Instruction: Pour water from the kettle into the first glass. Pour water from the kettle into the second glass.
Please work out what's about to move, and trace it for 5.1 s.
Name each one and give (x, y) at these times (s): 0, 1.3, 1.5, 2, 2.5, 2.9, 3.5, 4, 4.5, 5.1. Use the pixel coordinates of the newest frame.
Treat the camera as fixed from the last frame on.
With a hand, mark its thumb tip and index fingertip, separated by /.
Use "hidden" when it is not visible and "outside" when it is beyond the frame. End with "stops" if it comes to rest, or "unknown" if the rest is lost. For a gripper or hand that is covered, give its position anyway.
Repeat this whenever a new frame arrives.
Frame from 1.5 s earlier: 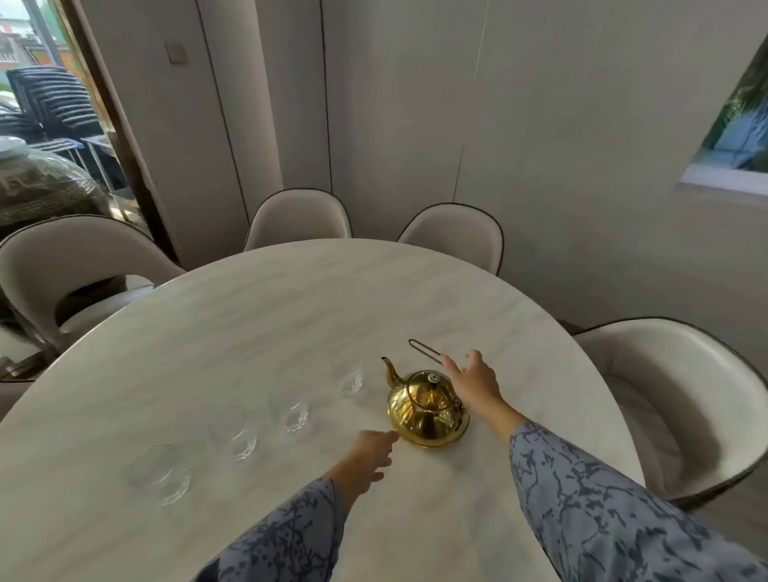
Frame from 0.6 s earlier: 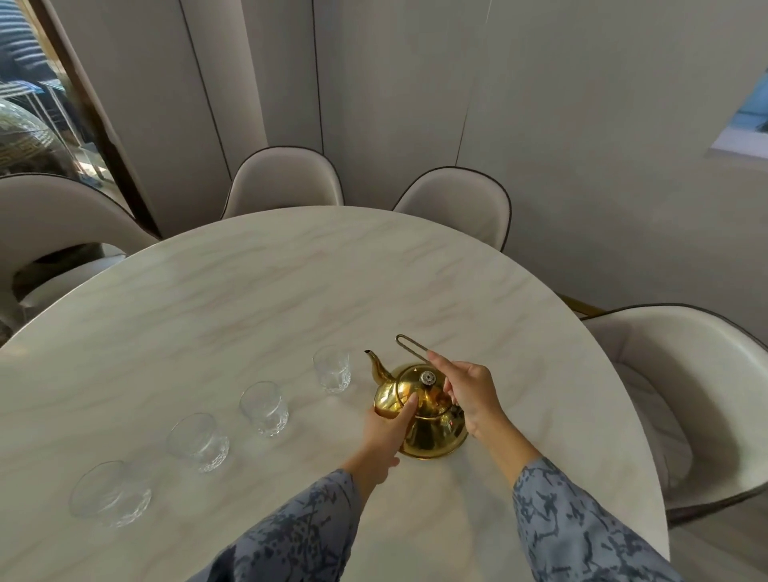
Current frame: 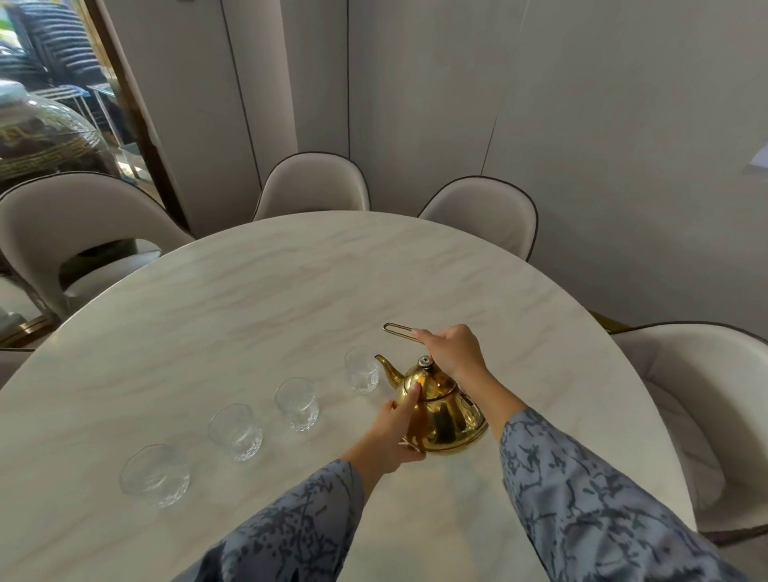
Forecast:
golden kettle: (440, 408) (437, 395) (438, 394) (439, 390) (433, 397) (424, 404) (413, 406) (370, 436) (351, 436) (351, 437)
left hand: (420, 383)/(415, 402) (420, 366)/(407, 400) (423, 364)/(410, 398) (423, 359)/(418, 396) (420, 366)/(411, 399) (408, 374)/(400, 401) (393, 380)/(383, 399) (346, 406)/(353, 433) (330, 404)/(337, 437) (330, 403)/(343, 437)
right hand: (414, 327)/(434, 354) (399, 315)/(410, 323) (401, 313)/(411, 322) (401, 307)/(411, 318) (399, 317)/(407, 332) (397, 324)/(408, 342) (392, 327)/(404, 357) (327, 353)/(347, 376) (302, 350)/(320, 359) (298, 343)/(320, 348)

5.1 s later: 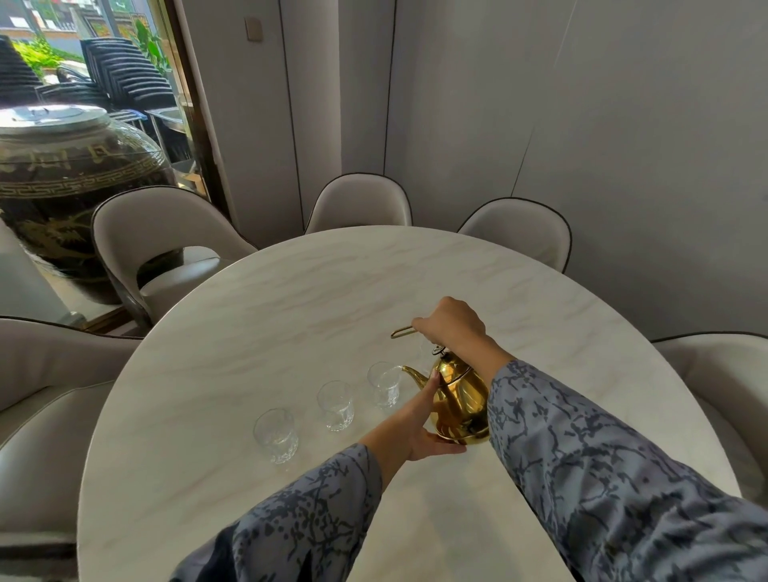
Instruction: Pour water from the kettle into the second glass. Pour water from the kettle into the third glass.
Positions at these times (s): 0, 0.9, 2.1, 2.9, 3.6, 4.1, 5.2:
golden kettle: (460, 398) (462, 395) (437, 409) (406, 422) (411, 415) (413, 415) (409, 429)
left hand: (444, 369)/(442, 404) (447, 366)/(444, 399) (418, 381)/(409, 405) (388, 394)/(382, 427) (394, 394)/(390, 420) (394, 389)/(394, 422) (384, 405)/(381, 429)
right hand: (417, 320)/(434, 326) (418, 314)/(436, 316) (419, 335)/(435, 359) (361, 344)/(379, 353) (363, 341)/(376, 355) (354, 342)/(374, 360) (358, 356)/(378, 380)

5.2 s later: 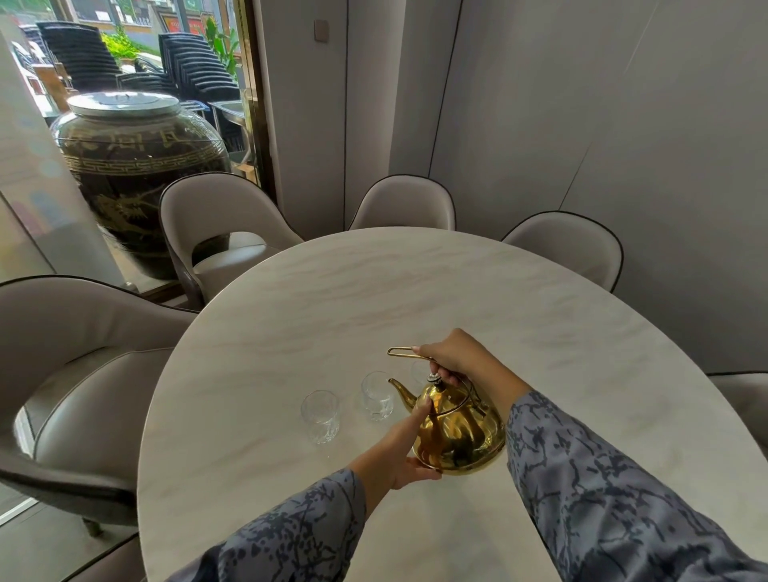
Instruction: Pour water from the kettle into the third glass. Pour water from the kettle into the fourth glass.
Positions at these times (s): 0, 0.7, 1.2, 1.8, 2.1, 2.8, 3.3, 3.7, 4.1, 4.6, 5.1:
golden kettle: (457, 425) (423, 437) (401, 448) (403, 433) (405, 432) (404, 426) (403, 424) (401, 428) (403, 434) (428, 460) (536, 484)
left hand: (434, 399)/(424, 423) (402, 406)/(388, 430) (377, 422)/(372, 452) (385, 410)/(386, 444) (384, 409)/(384, 442) (388, 405)/(380, 428) (390, 403)/(379, 427) (390, 422)/(383, 432) (383, 410)/(374, 436) (411, 434)/(378, 447) (516, 464)/(475, 457)
right hand: (414, 348)/(432, 373) (388, 356)/(406, 388) (345, 369)/(365, 390) (341, 357)/(361, 373) (341, 356)/(362, 372) (340, 351)/(362, 365) (340, 350)/(361, 363) (341, 353)/(362, 366) (349, 357)/(369, 376) (413, 378)/(432, 416) (555, 415)/(569, 460)

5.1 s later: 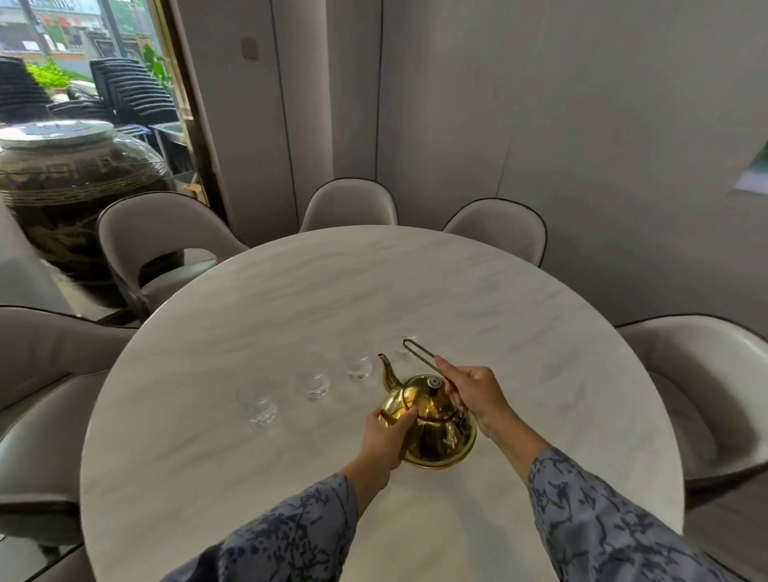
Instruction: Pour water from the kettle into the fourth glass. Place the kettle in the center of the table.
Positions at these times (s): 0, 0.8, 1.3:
golden kettle: (430, 420) (481, 363) (482, 364)
left hand: (415, 408)/(389, 411) (479, 355)/(456, 360) (481, 361)/(459, 362)
right hand: (436, 358)/(447, 392) (490, 319)/(495, 345) (493, 324)/(495, 347)

